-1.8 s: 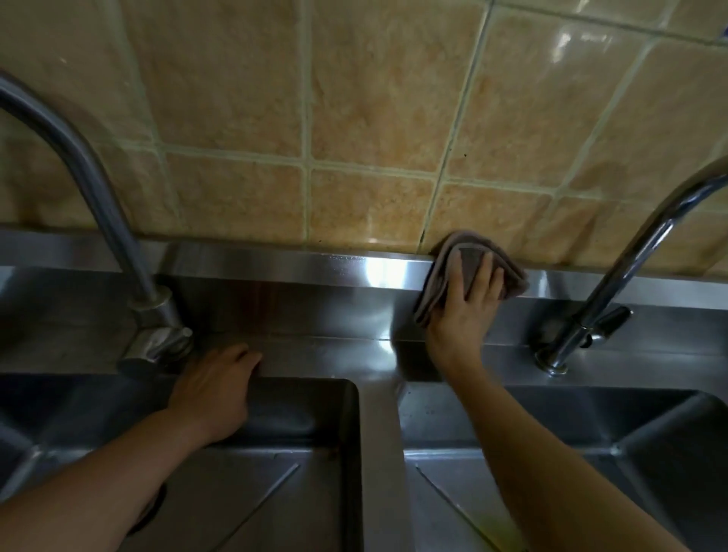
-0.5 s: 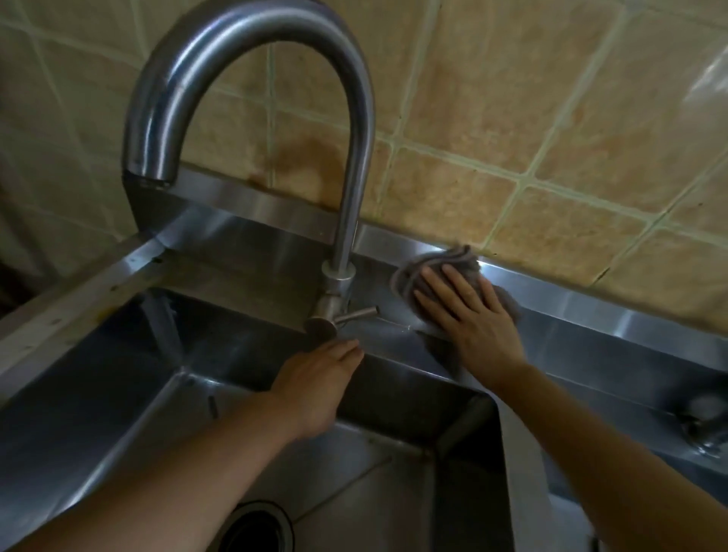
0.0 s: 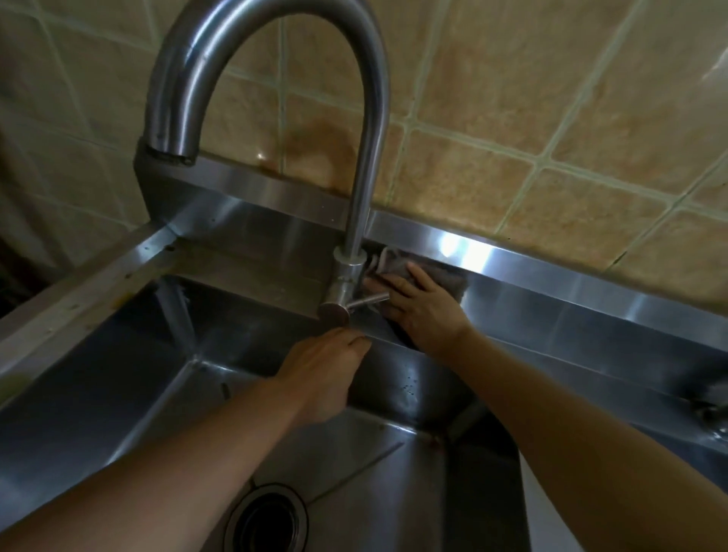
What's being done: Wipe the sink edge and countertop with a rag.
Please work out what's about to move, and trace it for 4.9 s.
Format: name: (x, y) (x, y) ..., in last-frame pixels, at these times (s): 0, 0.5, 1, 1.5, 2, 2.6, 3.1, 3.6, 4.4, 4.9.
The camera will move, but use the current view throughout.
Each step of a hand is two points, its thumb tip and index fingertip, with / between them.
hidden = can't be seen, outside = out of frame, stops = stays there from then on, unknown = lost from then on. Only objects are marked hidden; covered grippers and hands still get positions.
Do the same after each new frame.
gray-brown cleaning rag: (416, 283) (504, 322) (497, 326) (668, 385) (692, 400) (560, 381) (568, 371) (640, 390) (448, 328) (517, 356)
left hand: (352, 378)/(377, 328) (365, 375)/(393, 340) (413, 377)/(437, 340) (509, 389)/(521, 369) (472, 402)/(496, 351) (472, 403)/(483, 370) (460, 386)/(478, 361) (462, 378)/(482, 351) (377, 366)/(392, 337) (430, 386)/(446, 342)
right hand: (400, 321)/(380, 302) (506, 358)/(467, 326) (499, 356)/(465, 331) (698, 430)/(653, 404) (681, 427)/(658, 400) (566, 374)/(574, 345) (582, 397)/(617, 377) (644, 400)/(644, 381) (428, 335)/(429, 314) (517, 367)/(503, 350)

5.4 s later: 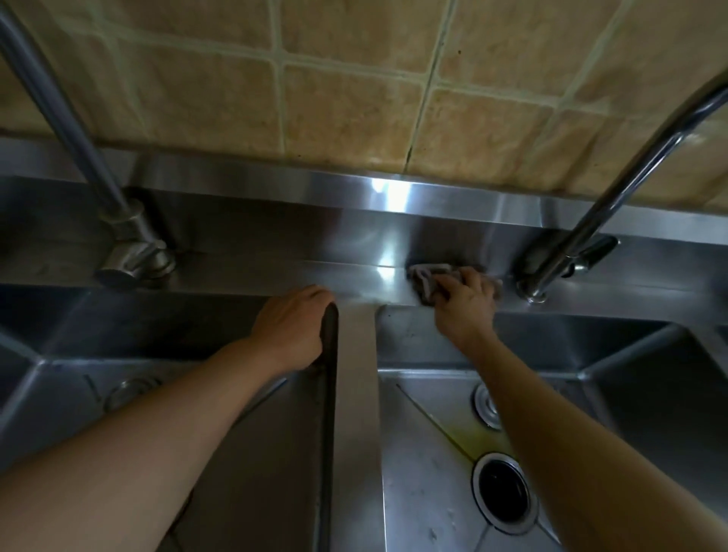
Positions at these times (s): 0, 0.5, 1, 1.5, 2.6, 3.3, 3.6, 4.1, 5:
gray-brown cleaning rag: (444, 283) (356, 372) (389, 431) (376, 353) (366, 443) (380, 456) (357, 489) (399, 535) outside
left hand: (310, 332)/(332, 298) (296, 386)/(307, 329) (347, 410)/(353, 366) (372, 380)/(349, 342) (368, 436)/(354, 391) (365, 475)/(355, 422) (364, 484)/(357, 430) (365, 509)/(353, 450) outside/(349, 523)
right hand: (437, 291)/(434, 278) (358, 394)/(354, 367) (378, 445)/(372, 419) (377, 365)/(367, 350) (369, 456)/(351, 434) (385, 485)/(365, 472) (368, 504)/(345, 481) (399, 547)/(389, 530) outside

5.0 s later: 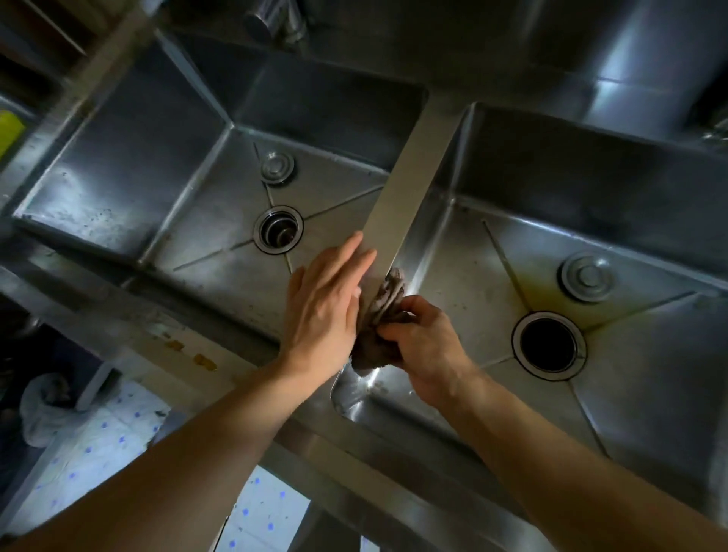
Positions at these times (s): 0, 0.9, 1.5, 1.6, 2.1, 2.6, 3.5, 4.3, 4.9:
gray-brown cleaning rag: (380, 322) (372, 350) (383, 354) (380, 356) (363, 366) (372, 384) (403, 409) (459, 445) (532, 498)
left hand: (353, 286)/(368, 250) (349, 306)/(361, 266) (336, 325)/(350, 285) (334, 325)/(347, 283) (328, 346)/(336, 304) (325, 347)/(333, 306) (336, 359)/(341, 312) (388, 386)/(373, 342) (479, 436)/(464, 412)
right hand: (382, 333)/(377, 310) (371, 350)/(363, 333) (384, 362)/(378, 346) (382, 362)/(378, 347) (370, 380)/(356, 360) (383, 391)/(366, 378) (384, 397)/(385, 396) (440, 429)/(439, 427) (523, 494)/(519, 509)

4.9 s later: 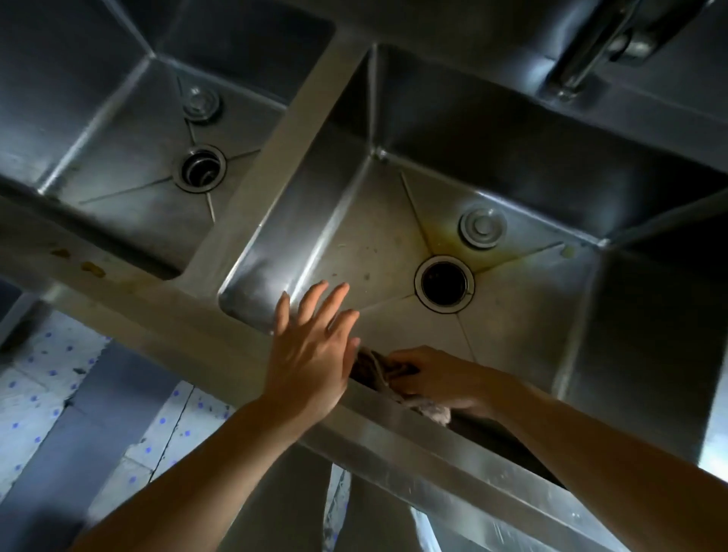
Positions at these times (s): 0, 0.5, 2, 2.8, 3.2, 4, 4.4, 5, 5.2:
gray-brown cleaning rag: (392, 384) (415, 397) (474, 419) (575, 477) (505, 429) (607, 489) (711, 398) (657, 292) (663, 270)
left hand: (352, 333)/(349, 322) (352, 333)/(349, 335) (487, 384)/(459, 391) (505, 404)/(491, 409) (521, 403)/(499, 410) (497, 395)/(482, 406) (606, 379)/(599, 350) (657, 284)/(661, 268) (658, 253)/(669, 243)
right hand: (388, 383)/(379, 391) (414, 392)/(409, 398) (493, 422)/(476, 426) (590, 466)/(570, 470) (525, 440)/(519, 438) (601, 483)/(586, 469) (703, 398)/outside outside outside

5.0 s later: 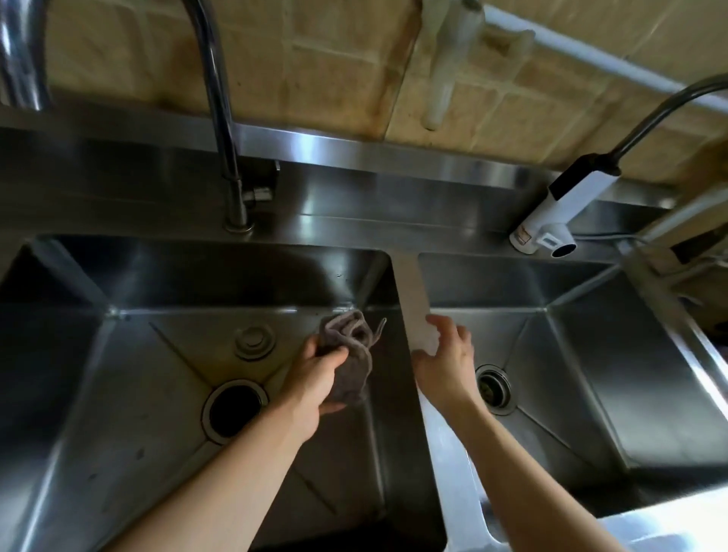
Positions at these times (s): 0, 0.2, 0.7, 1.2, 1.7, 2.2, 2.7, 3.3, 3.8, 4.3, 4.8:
gray-brown cleaning rag: (347, 352) (353, 329) (384, 284) (360, 321) (387, 311) (372, 353) (399, 362) (380, 394) (401, 424) (381, 436) (407, 469)
left hand: (345, 345)/(341, 333) (345, 318)/(347, 310) (378, 279)/(379, 272) (370, 322)/(368, 317) (387, 320)/(390, 307) (372, 349)/(372, 344) (395, 366)/(400, 352) (385, 391)/(384, 382) (399, 419)/(405, 399) (383, 436)/(379, 422) (410, 461)/(402, 453)
right hand: (419, 352)/(426, 316) (399, 316)/(416, 289) (398, 305)/(411, 277) (397, 308)/(412, 274) (410, 313)/(413, 280) (412, 315)/(415, 282) (425, 346)/(426, 317) (427, 345)/(429, 316) (434, 368)/(434, 337) (438, 370)/(436, 338) (434, 395)/(439, 357)

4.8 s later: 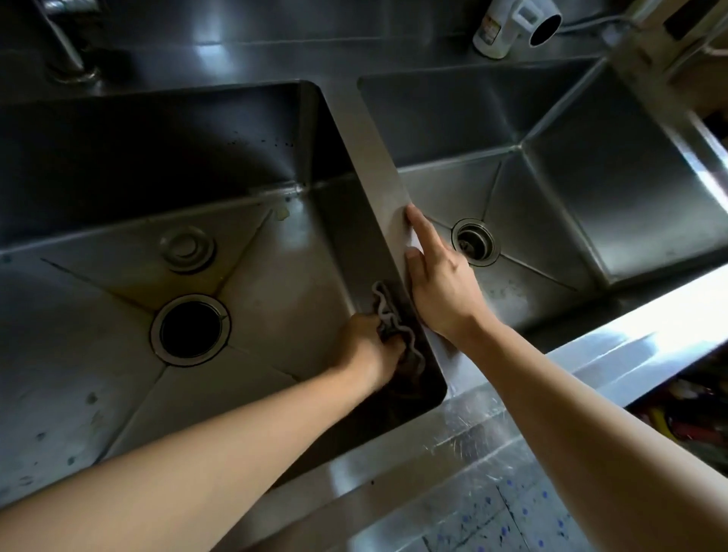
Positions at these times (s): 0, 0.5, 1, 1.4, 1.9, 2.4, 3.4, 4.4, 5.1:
gray-brown cleaning rag: (396, 337) (374, 343) (415, 365) (385, 359) (387, 358) (317, 342) (276, 109) (167, 131) (129, 167)
left hand: (397, 328)/(387, 323) (386, 352)/(376, 358) (425, 375)/(414, 370) (379, 366)/(369, 360) (384, 378)/(376, 378) (314, 335)/(327, 335) (65, 141)/(25, 73) (31, 192)/(30, 105) (31, 179)/(29, 101)
right hand: (409, 247)/(408, 201) (413, 245)/(408, 202) (415, 257)/(415, 211) (411, 256)/(413, 210) (415, 257)/(417, 213) (391, 271)/(386, 223) (266, 128)/(294, 102) (175, 142)/(169, 117) (120, 178)/(147, 161)

